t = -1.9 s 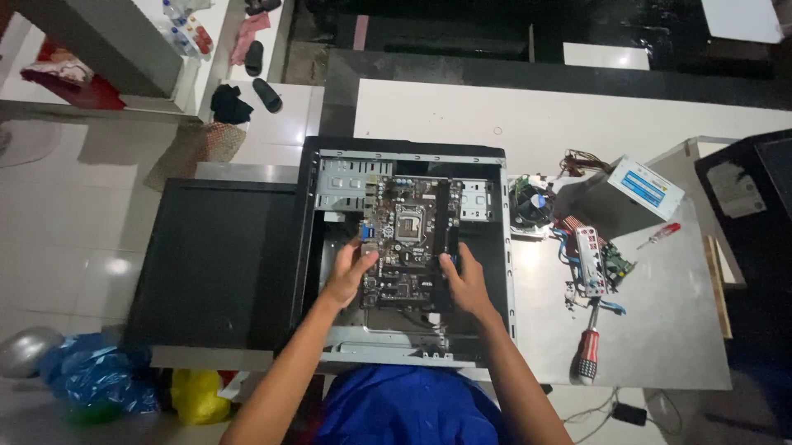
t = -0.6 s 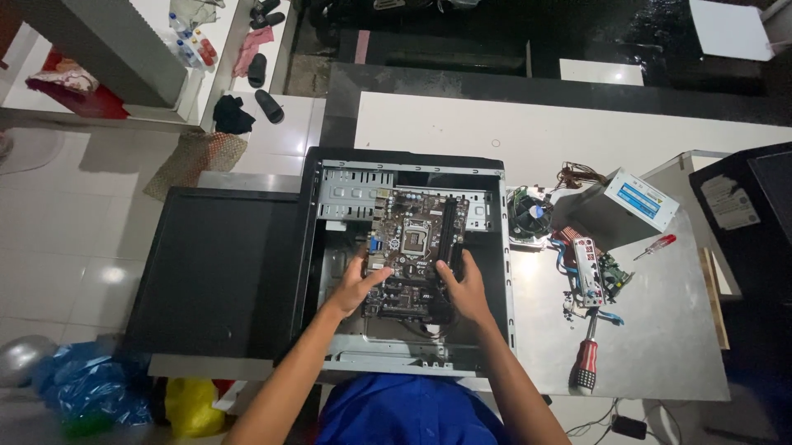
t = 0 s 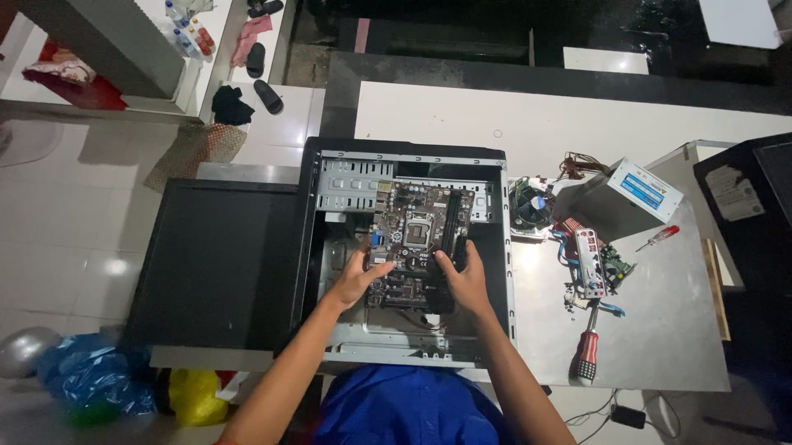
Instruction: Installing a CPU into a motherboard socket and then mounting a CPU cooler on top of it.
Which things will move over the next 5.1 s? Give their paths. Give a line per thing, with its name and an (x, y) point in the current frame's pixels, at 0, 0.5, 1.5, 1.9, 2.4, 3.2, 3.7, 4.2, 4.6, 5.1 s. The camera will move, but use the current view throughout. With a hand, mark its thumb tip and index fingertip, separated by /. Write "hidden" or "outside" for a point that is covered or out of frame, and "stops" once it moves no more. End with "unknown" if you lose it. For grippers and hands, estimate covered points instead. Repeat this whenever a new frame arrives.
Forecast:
brown motherboard: (417, 247) (416, 248) (422, 253) (426, 254) (415, 252) (417, 264) (415, 262) stops
left hand: (392, 266)/(384, 234) (388, 264)/(371, 242) (398, 273)/(393, 245) (401, 273)/(395, 243) (385, 266)/(370, 248) (389, 266)/(372, 250) (390, 262)/(376, 246) (385, 258)/(377, 247) (379, 263)/(374, 247) (380, 265)/(367, 250)
right hand: (442, 254)/(452, 251) (441, 252)/(447, 249) (434, 250)/(454, 245) (440, 256)/(455, 249) (434, 256)/(455, 222) (451, 198)/(456, 199) (456, 207)/(461, 198) (449, 230)/(470, 212) (453, 231)/(473, 212) (452, 230)/(477, 202)

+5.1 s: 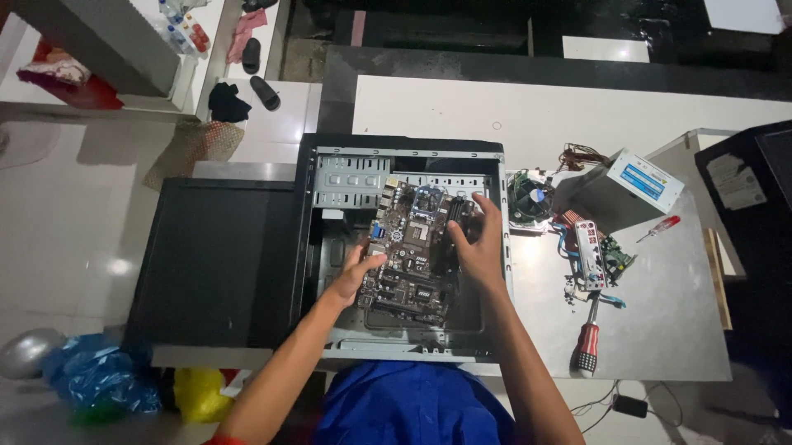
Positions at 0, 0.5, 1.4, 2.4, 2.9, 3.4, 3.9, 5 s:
square CPU chip: hidden hidden hidden hidden hidden hidden (554, 254) (461, 241)
right hand: (449, 225)/(473, 196) (459, 207)/(466, 203) (573, 302)/(577, 290) (571, 292)/(573, 291) (573, 290)/(587, 290) (570, 291)/(595, 288) (564, 256)/(568, 235) (473, 242)/(462, 224)

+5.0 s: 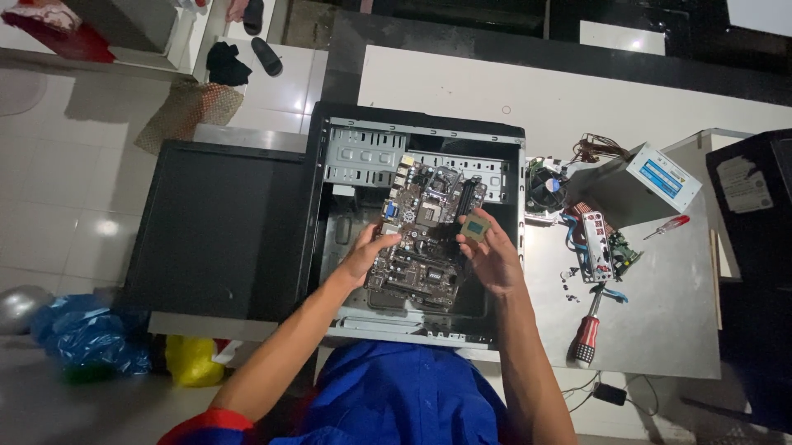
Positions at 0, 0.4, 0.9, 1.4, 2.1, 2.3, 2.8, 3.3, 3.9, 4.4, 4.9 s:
square CPU chip: (474, 227) (474, 227) (476, 230) (478, 226) (476, 229) (474, 228) (455, 230) (437, 227) (433, 224) stops
left hand: (391, 241)/(381, 226) (392, 241)/(386, 230) (393, 243)/(384, 227) (397, 239)/(380, 224) (398, 245)/(381, 225) (402, 247)/(382, 225) (397, 249)/(382, 228) (410, 244)/(392, 217) stops
right hand: (486, 229)/(476, 210) (485, 230)/(479, 212) (487, 233)/(481, 216) (484, 237)/(478, 211) (480, 241)/(478, 214) (478, 238)/(478, 213) (452, 244)/(456, 220) (434, 241)/(433, 214) (431, 237)/(432, 211) stops

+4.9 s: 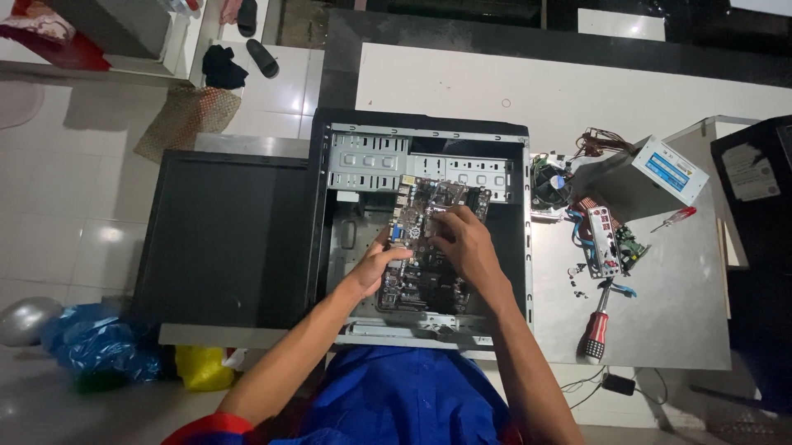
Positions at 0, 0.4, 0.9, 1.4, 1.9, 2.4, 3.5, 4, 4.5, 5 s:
right hand: (433, 239)/(434, 217) (433, 240)/(436, 216) (432, 241)/(440, 222) (436, 229)/(442, 222) (436, 227)/(440, 221) (437, 228)/(438, 222) (438, 224)/(436, 216) (435, 226)/(433, 217) (433, 224)/(430, 216) (432, 231)/(434, 216)

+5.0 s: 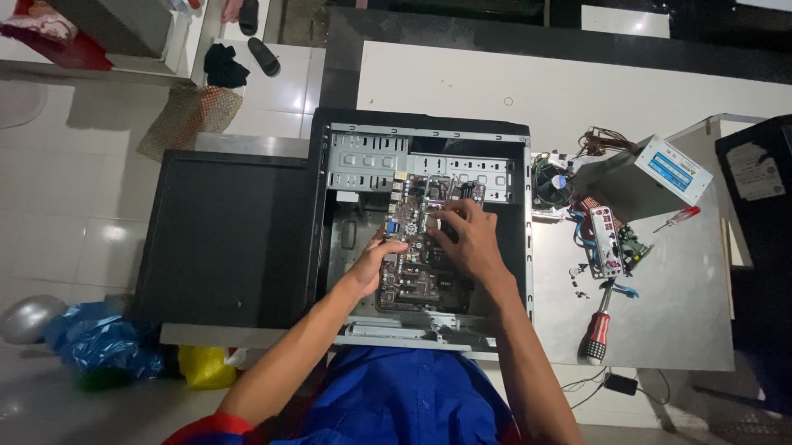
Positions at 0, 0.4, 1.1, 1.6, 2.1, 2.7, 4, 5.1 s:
left hand: (410, 246)/(388, 226) (408, 245)/(389, 225) (407, 257)/(386, 232) (417, 243)/(388, 228) (412, 246)/(385, 233) (415, 230)/(388, 228) (412, 231)/(393, 245) (410, 228)/(396, 226)
right hand: (432, 232)/(434, 216) (431, 232)/(432, 216) (434, 228)/(495, 187) (436, 230)/(495, 190) (432, 235)/(489, 193) (435, 233)/(490, 193) (436, 230)/(484, 193) (441, 247)/(441, 244)

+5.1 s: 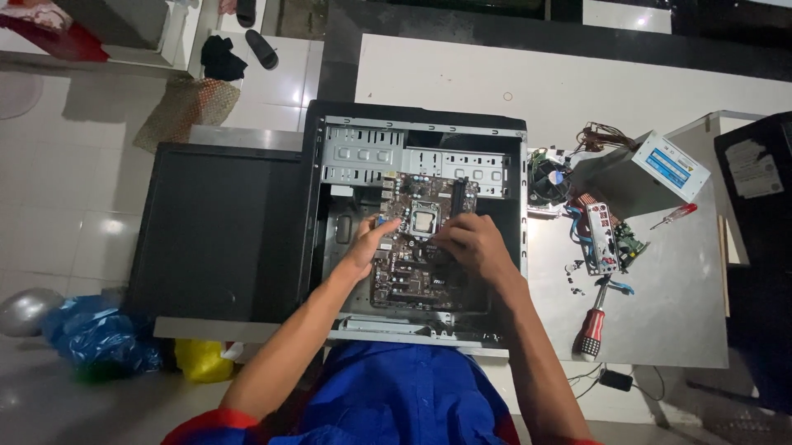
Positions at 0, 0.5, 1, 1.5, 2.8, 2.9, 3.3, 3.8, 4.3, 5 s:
left hand: (404, 221)/(391, 220) (407, 224)/(390, 219) (412, 230)/(382, 218) (405, 233)/(374, 219) (409, 231)/(379, 215) (404, 234)/(388, 219) (409, 229)/(374, 215) stops
right hand: (435, 240)/(436, 238) (443, 241)/(440, 235) (444, 204)/(449, 198) (446, 223)/(437, 218) (438, 230)/(466, 195) (436, 233)/(466, 195) (435, 236)/(469, 197) (435, 236)/(469, 198) stops

